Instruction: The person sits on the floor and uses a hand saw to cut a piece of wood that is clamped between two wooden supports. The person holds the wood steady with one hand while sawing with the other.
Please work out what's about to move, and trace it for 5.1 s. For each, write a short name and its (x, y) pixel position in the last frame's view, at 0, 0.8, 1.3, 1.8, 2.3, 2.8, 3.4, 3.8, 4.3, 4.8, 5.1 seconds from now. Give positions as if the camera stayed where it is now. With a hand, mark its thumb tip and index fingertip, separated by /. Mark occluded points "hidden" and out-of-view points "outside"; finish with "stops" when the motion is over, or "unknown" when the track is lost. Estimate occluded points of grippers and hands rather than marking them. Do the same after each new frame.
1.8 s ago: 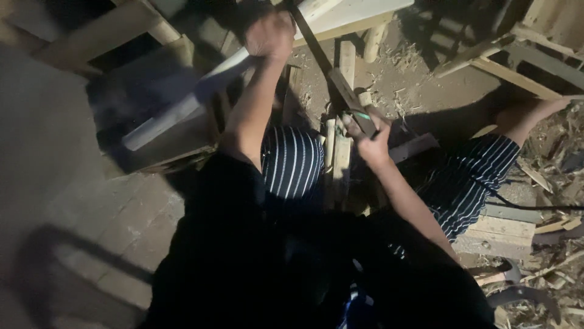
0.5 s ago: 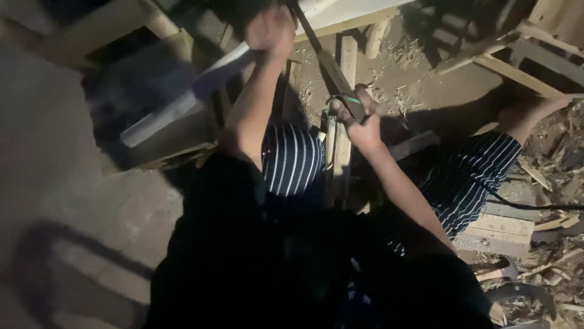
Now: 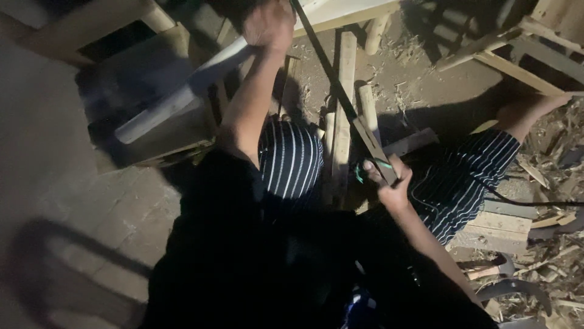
hand saw with wooden handle: (338, 84) (328, 76) (301, 17) (333, 86) (294, 7) (333, 98) (299, 14) (339, 103) (300, 15) (337, 104) (294, 5)
right hand: (370, 166)/(375, 170) (359, 155)/(361, 159) (337, 102)/(346, 93) (362, 168)/(370, 170) (324, 89)/(336, 97) (358, 175)/(361, 179) (328, 103)/(339, 109) (364, 179)/(378, 191) (330, 98)/(337, 102) (361, 177)/(372, 188) (318, 85)/(327, 87)

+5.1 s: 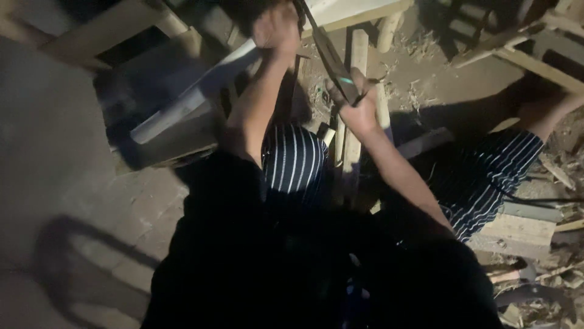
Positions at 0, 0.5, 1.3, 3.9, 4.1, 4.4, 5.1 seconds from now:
hand saw with wooden handle: (305, 6) (351, 111) (340, 88) (315, 23) (347, 96) (335, 68) (347, 103)
left hand: (286, 4)/(287, 23) (289, 13)/(292, 25) (289, 8)/(289, 22) (288, 24)/(289, 20) (262, 17)/(258, 20) (279, 16)/(279, 22) (287, 23)/(289, 25)
right hand: (329, 86)/(338, 87) (375, 185)/(386, 197) (365, 164)/(370, 163) (341, 106)/(350, 105) (371, 170)/(381, 174) (362, 146)/(372, 149) (371, 178)/(379, 182)

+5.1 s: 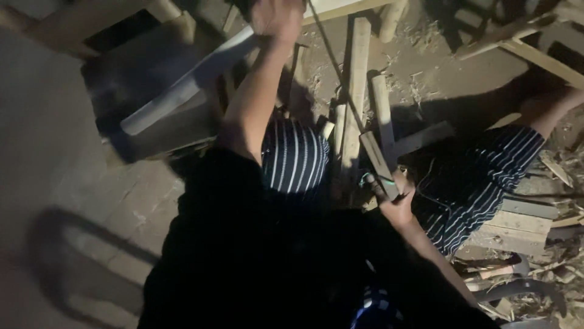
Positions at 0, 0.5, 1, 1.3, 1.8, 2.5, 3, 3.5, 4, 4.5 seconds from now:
hand saw with wooden handle: (348, 97) outside (335, 90) (310, 6) (343, 69) outside (339, 70) (320, 34) (332, 53) (328, 52)
long pale wooden stick: (233, 48) (229, 50) (231, 54) (235, 37) (237, 26) (238, 37) (234, 43) stops
left hand: (285, 10)/(288, 13) outside/(283, 12) outside/(279, 10) outside/(278, 3) outside outside outside/(282, 7) stops
right hand: (371, 175)/(378, 179) (329, 78)/(341, 84) (367, 171)/(374, 172) (350, 104)/(351, 94) (370, 164)/(377, 169) (340, 99)/(347, 83) (367, 158)/(372, 158) (351, 129)/(359, 131) (370, 148)/(373, 146) (363, 141)/(368, 140)

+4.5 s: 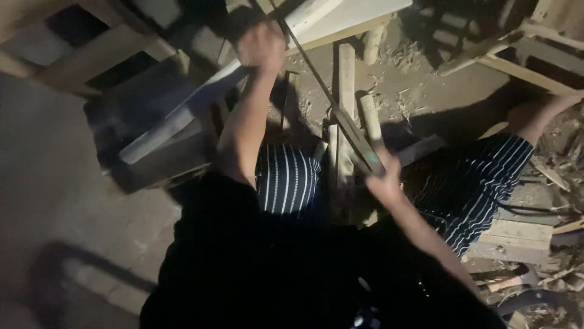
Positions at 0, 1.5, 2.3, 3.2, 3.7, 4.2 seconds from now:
hand saw with wooden handle: (317, 77) outside (338, 81) (350, 67) (347, 75) (325, 60)
left hand: (272, 19)/(275, 36) (269, 27)/(273, 38) (273, 17)/(273, 33) (283, 7)/(267, 4) (276, 31)/(270, 24) (274, 22)/(270, 39)
right hand: (356, 158)/(362, 156) (318, 89)/(327, 89) (381, 165)/(395, 173) (378, 148)/(392, 158) (372, 156)/(377, 160) (362, 146)/(377, 152)

